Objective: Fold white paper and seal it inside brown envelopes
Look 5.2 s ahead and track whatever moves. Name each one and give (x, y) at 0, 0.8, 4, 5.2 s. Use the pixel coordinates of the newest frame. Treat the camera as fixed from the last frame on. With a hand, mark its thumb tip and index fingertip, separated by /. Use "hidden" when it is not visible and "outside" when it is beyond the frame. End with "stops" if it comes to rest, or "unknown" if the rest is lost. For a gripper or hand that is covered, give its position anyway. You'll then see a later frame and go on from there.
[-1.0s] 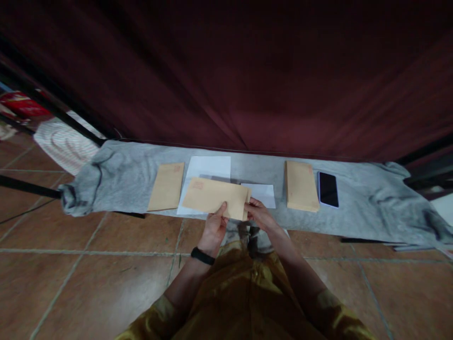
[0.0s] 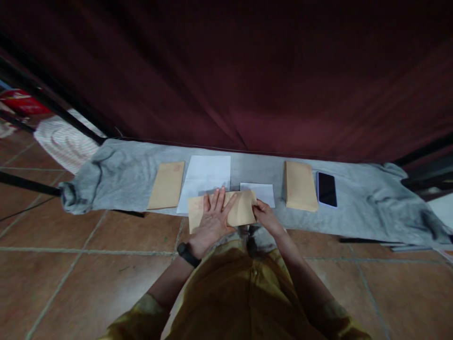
brown paper envelope: (222, 211) (228, 208) (232, 218) (233, 220)
left hand: (235, 228)/(235, 195) (235, 219)/(251, 198) (237, 234)/(252, 209) (239, 227)/(265, 215)
right hand: (250, 209)/(245, 207) (261, 210)/(261, 208) (247, 216)/(245, 215) unknown

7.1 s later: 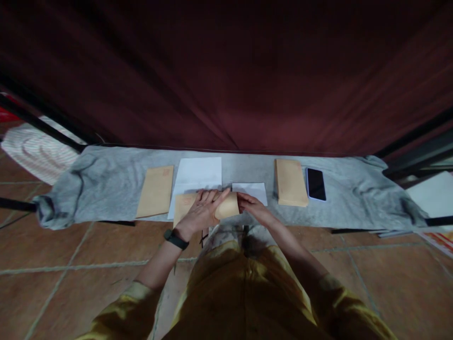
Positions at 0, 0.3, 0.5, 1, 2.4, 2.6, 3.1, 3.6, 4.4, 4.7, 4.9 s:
folded white paper: (251, 194) (251, 194) (251, 194) (248, 194) hidden (255, 203) (250, 203) (246, 200) (242, 201) stops
right hand: (237, 204)/(233, 198) (236, 198)/(234, 193) (235, 198)/(233, 194) (256, 198)/(254, 187) unknown

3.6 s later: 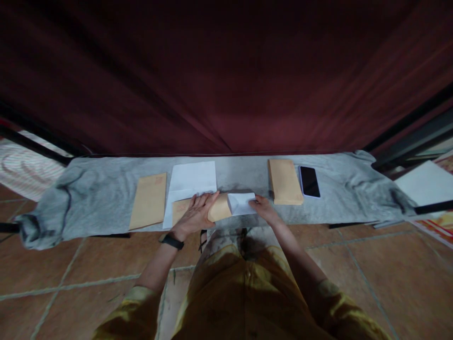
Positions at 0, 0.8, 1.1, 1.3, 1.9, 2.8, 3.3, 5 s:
brown paper envelope: (202, 210) (202, 210) (203, 210) (203, 210) (204, 210) (204, 211) (204, 211) (212, 203)
folded white paper: (242, 203) (238, 204) (236, 205) (235, 205) (234, 206) hidden hidden hidden
left hand: (213, 223)/(217, 193) (213, 224)/(217, 193) (214, 225)/(218, 194) (214, 225)/(218, 195) (213, 226)/(219, 195) (213, 226)/(219, 195) (213, 226)/(219, 195) (217, 216)/(230, 192)
right hand: (250, 204)/(248, 205) (250, 204)/(249, 206) (246, 205)/(245, 206) (242, 205)/(240, 203) (235, 207)/(232, 205) (232, 207)/(228, 206) (231, 204)/(229, 204) (237, 207)/(237, 206)

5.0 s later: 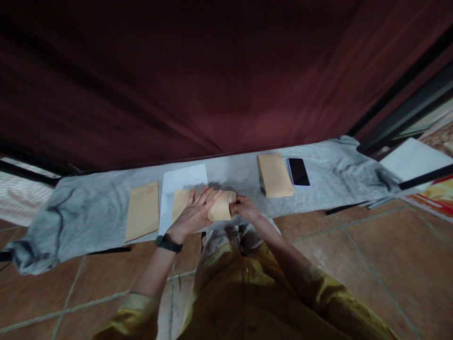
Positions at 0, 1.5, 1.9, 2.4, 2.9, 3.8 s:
brown paper envelope: (204, 205) (226, 179) (238, 172) (226, 179) (229, 177) (236, 184)
left hand: (210, 217)/(220, 192) (238, 205)/(234, 198) (243, 203)/(240, 200) (237, 201)/(237, 201) (236, 203)/(235, 203) (230, 211)/(238, 199)
right hand: (230, 206)/(230, 205) (242, 203)/(243, 201) (245, 202)/(247, 201) (239, 200)/(240, 200) (239, 204)/(240, 201) (246, 204)/(248, 203)

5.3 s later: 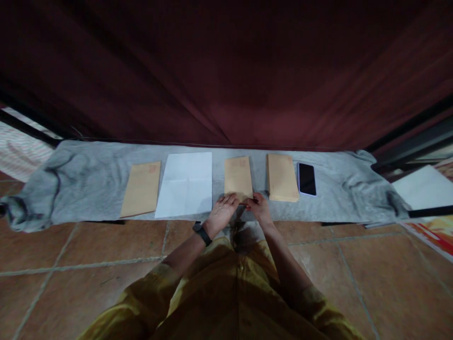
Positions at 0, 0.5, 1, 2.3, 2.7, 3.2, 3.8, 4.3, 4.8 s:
left hand: (231, 206)/(239, 202) (229, 205)/(237, 198) (230, 205)/(237, 197) (229, 207)/(237, 199) (241, 218)/(242, 205) (241, 219)/(242, 204) (234, 217)/(239, 203) (235, 219)/(233, 203) (226, 218)/(232, 204)
right hand: (247, 199)/(248, 197) (248, 198)/(251, 192) (249, 203)/(246, 202) (250, 200)/(249, 201) (250, 200)/(249, 201) (250, 201)/(247, 197) (237, 215)/(237, 202) (247, 214)/(247, 202) (228, 212)/(228, 198)

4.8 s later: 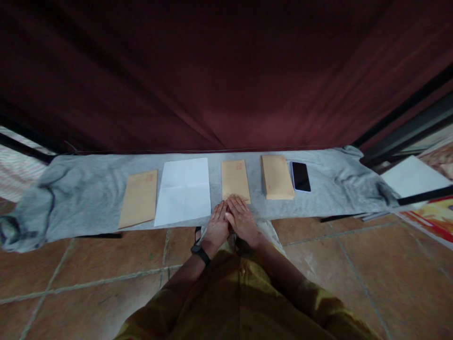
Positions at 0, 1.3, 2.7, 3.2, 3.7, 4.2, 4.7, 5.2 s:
left hand: (226, 220)/(231, 206) (242, 206)/(240, 194) (241, 175)/(235, 164) (235, 181)/(227, 170) (236, 198)/(230, 189) (238, 225)/(236, 209) (238, 224)/(234, 207) (240, 220)/(238, 206)
right hand: (227, 214)/(226, 201) (240, 212)/(240, 198) (236, 210)/(239, 196) (237, 211)/(240, 197) (237, 211)/(239, 198) (237, 211)/(239, 198) (237, 216)/(233, 205) (244, 216)/(241, 205)

